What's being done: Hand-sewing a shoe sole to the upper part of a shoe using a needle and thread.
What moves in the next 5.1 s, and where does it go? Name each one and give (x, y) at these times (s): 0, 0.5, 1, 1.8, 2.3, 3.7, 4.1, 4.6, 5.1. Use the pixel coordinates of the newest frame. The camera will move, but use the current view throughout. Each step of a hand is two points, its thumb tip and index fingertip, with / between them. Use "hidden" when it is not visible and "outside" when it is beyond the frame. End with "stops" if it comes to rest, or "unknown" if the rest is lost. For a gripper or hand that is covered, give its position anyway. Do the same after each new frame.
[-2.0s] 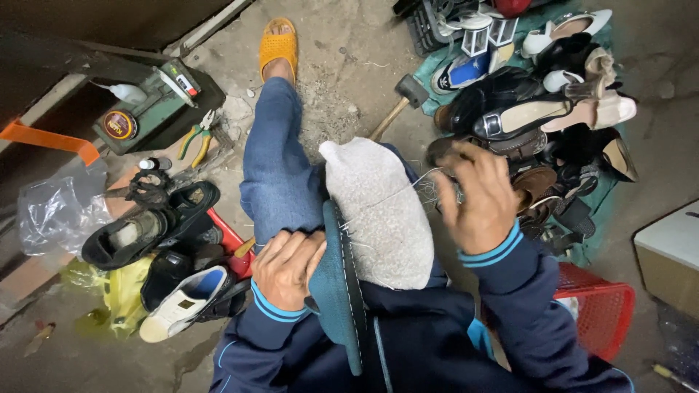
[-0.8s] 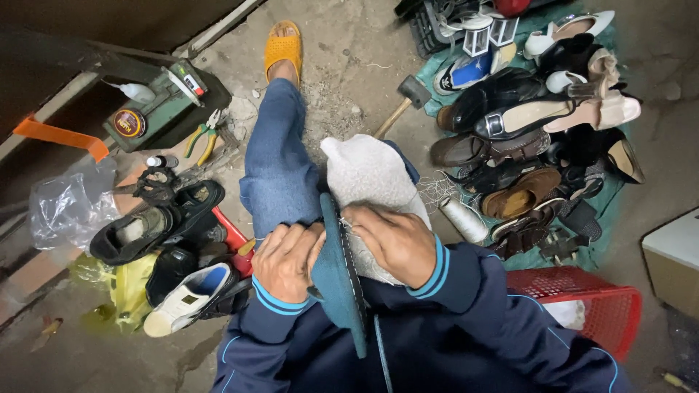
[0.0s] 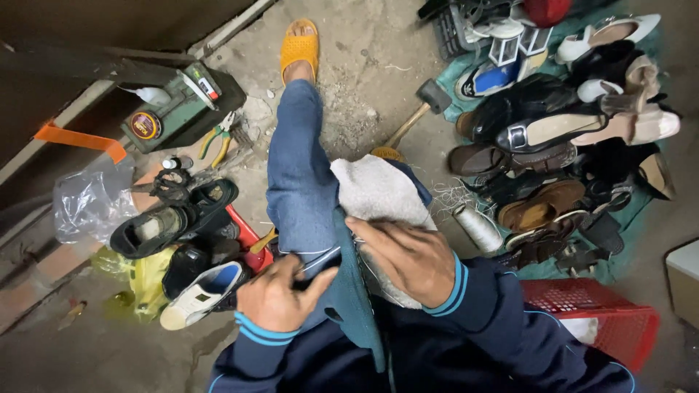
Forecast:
teal slide sandal: (353, 288) (349, 292) (344, 302) (398, 267) (403, 267) (385, 278) (393, 274) (414, 262) (452, 249)
stitching awl: (311, 266) (285, 288) (307, 278) (343, 236) (307, 278) (324, 268) (333, 266) (344, 269) (340, 256)
white sewing thread: (322, 258) (359, 263) (317, 255) (353, 222) (329, 249) (297, 250) (298, 246) (297, 258) (318, 246)
left hand: (335, 272)/(298, 277) (307, 275)/(284, 299) (317, 274)/(316, 276) (346, 231)/(341, 215) (310, 311)/(311, 313) (341, 264)/(348, 249) (346, 265)/(354, 250) (352, 271)/(364, 250) (337, 287)/(336, 257)
right hand: (365, 247)/(352, 221) (392, 285)/(377, 283) outside/(352, 300) (454, 284)/(429, 250) (461, 283)/(454, 286) (406, 320)/(434, 317) (477, 214)/(473, 247) (435, 294)/(423, 265) (521, 251)/(479, 287)

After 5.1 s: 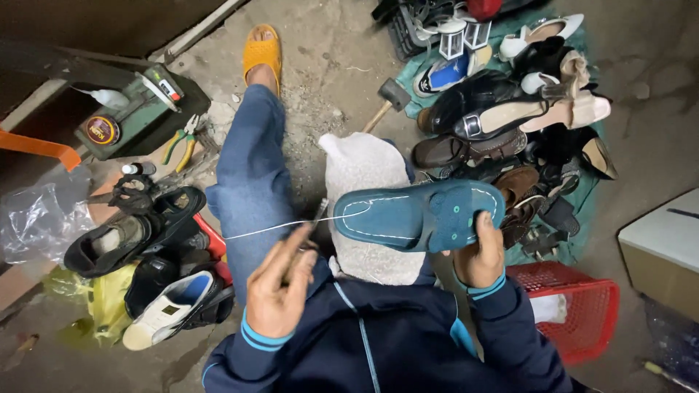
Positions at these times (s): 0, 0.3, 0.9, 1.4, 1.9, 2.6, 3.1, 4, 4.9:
teal slide sandal: (419, 216) (421, 214) (420, 215) (429, 215) (387, 250) (379, 256) (334, 289) (334, 269) (333, 260)
stitching awl: (310, 227) (362, 222) (360, 221) (366, 210) hidden hidden hidden hidden (298, 253)
white sewing thread: (289, 225) (295, 224) (290, 226) (293, 221) (294, 210) (310, 207) (292, 221) (344, 232) (331, 221)
left hand: (309, 257)/(306, 228) (343, 255)/(355, 230) (348, 248)/(358, 223) (347, 238)/(364, 213) (333, 233)/(353, 212) (338, 229)/(352, 208) (307, 246)/(317, 242) (308, 232)/(317, 234) (308, 254)/(291, 259)
right hand: (481, 209)/(447, 250) (488, 214)/(452, 242) (472, 226)/(454, 231) (450, 243)/(465, 215) (388, 304)/(395, 230) (389, 311)/(387, 228) (402, 310)/(405, 258) (363, 261)/(354, 264) (351, 227)/(347, 201)

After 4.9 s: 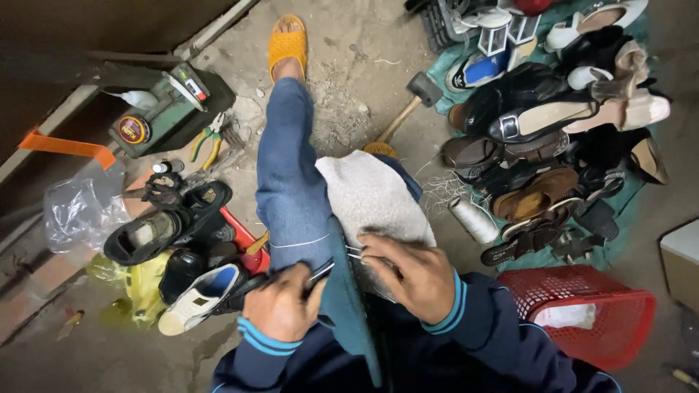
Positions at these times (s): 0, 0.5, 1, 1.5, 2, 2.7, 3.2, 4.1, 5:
teal slide sandal: (348, 297) (345, 294) (349, 302) (393, 269) (402, 265) (404, 261) stops
stitching awl: (315, 276) (298, 285) (309, 287) (316, 294) (341, 292) (373, 279) (362, 261) (329, 265) (346, 252)
white sewing thread: (347, 250) (350, 258) (324, 259) (310, 243) (304, 245) (311, 239) (308, 237) (296, 243) (296, 239)
left hand: (324, 279)/(308, 281) (314, 296)/(286, 304) (317, 295)/(314, 272) (336, 285)/(335, 267) (360, 286)/(356, 261) (362, 273)/(366, 269) (368, 260)/(358, 262) (344, 249)/(350, 247) (352, 246)/(356, 218)
right hand: (367, 261)/(364, 236) (380, 279)/(367, 279) outside/(370, 296) (434, 288)/(416, 251) (452, 276)/(427, 253) (455, 265)/(433, 268) (456, 269)/(429, 272) stops

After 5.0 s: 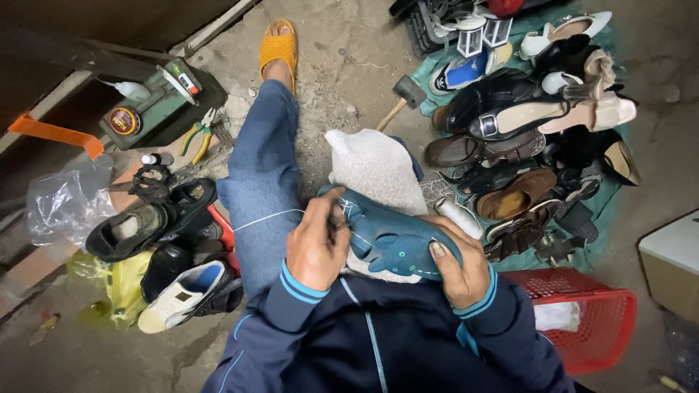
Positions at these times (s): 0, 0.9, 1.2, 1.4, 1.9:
teal slide sandal: (391, 234) (350, 258) (356, 257) (359, 257) (356, 264)
stitching awl: (332, 227) (291, 255) (277, 264) (293, 259) (321, 258)
white sewing thread: (284, 213) (253, 247) (297, 232) (311, 234) (420, 228)
left hand: (338, 222)/(342, 193) (80, 323)/(76, 319) (290, 250)/(283, 225) (307, 254)/(301, 226) (317, 267)/(331, 240)
right hand: (439, 237)/(411, 237) (375, 318)/(375, 262) (385, 299)/(380, 267) (394, 302)/(384, 266) (519, 219)/(513, 248)

